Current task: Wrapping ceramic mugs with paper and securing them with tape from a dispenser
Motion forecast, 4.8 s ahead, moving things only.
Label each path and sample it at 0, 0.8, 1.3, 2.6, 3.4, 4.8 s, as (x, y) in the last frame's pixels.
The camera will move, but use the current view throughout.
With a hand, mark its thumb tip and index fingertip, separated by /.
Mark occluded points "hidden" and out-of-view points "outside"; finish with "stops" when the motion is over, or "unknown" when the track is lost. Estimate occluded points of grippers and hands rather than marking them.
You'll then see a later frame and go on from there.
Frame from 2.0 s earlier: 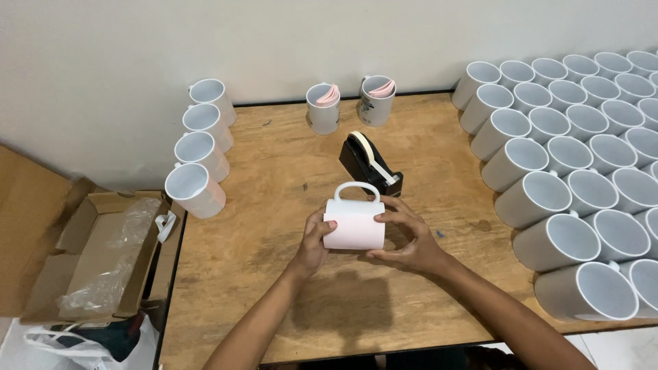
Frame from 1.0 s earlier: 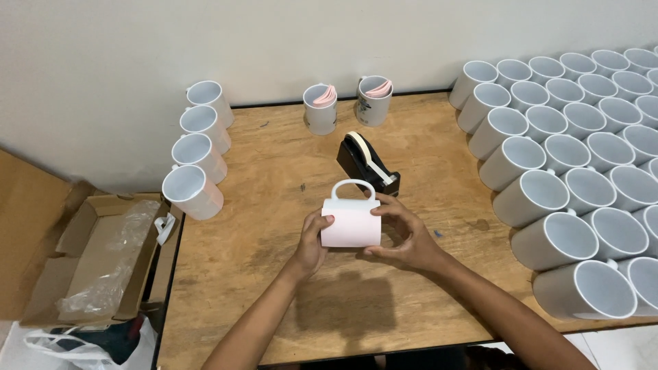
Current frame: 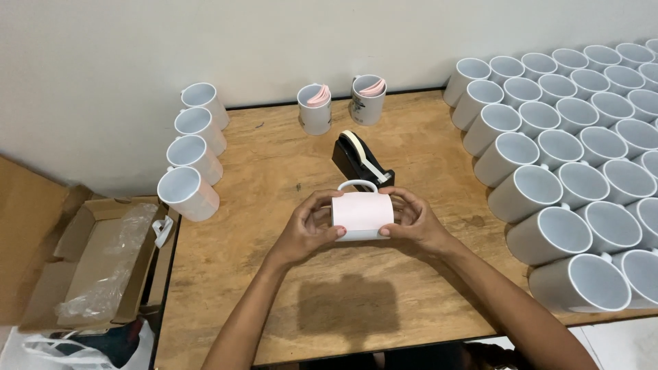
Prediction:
right hand: (381, 231)/(381, 187) (385, 227)/(378, 188) (377, 169)/(376, 173) (399, 201)/(396, 178) (365, 218)/(384, 221) (368, 231)/(400, 194)

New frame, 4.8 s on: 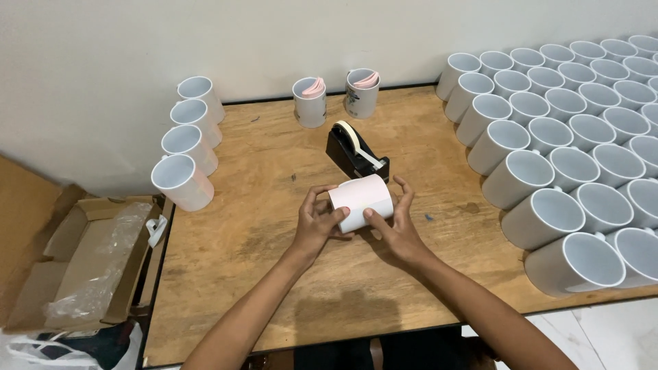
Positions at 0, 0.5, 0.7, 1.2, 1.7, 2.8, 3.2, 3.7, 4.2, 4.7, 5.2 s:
white mug wrapped in pink paper: (361, 201) (366, 198) (367, 198) (367, 197) (365, 194) (347, 215) (339, 229) stops
left hand: (352, 209)/(337, 185) (359, 212)/(337, 190) (362, 216)/(337, 190) (366, 227)/(339, 195) (360, 220)/(336, 190) (326, 195)/(336, 184) (329, 208)/(345, 194) stops
right hand: (363, 212)/(395, 178) (373, 205)/(393, 176) (381, 208)/(397, 177) (376, 219)/(400, 173) (403, 204)/(396, 168) (370, 191)/(366, 187) (376, 155)/(375, 158) (379, 157)/(386, 144) (378, 167)/(384, 161) (381, 171)/(389, 165) (384, 173)/(395, 166)

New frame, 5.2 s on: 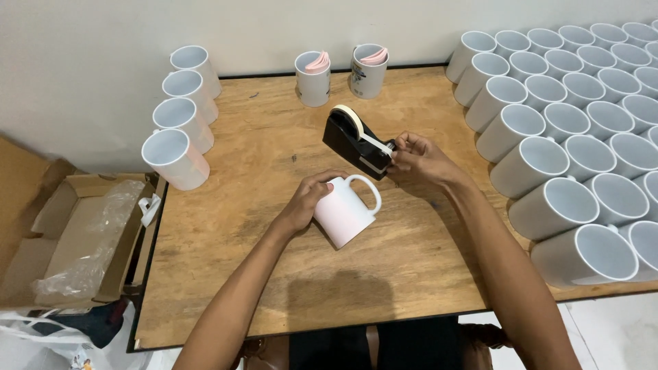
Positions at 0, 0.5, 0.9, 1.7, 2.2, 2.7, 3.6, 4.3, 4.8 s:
white mug wrapped in pink paper: (343, 212) (342, 212) (341, 223) (344, 228) stops
left hand: (334, 190)/(354, 178) (333, 189)/(353, 179) (336, 193)/(355, 190) (348, 198)/(364, 198) (348, 197)/(363, 198) (346, 198)/(361, 200) stops
right hand: (390, 157)/(402, 149) (400, 166)/(400, 150) (369, 210)/(363, 193) (344, 220)/(366, 203) (353, 217)/(376, 202) (356, 218)/(372, 193) (355, 216)/(354, 196) (355, 222)/(355, 199) (348, 208)/(354, 194)

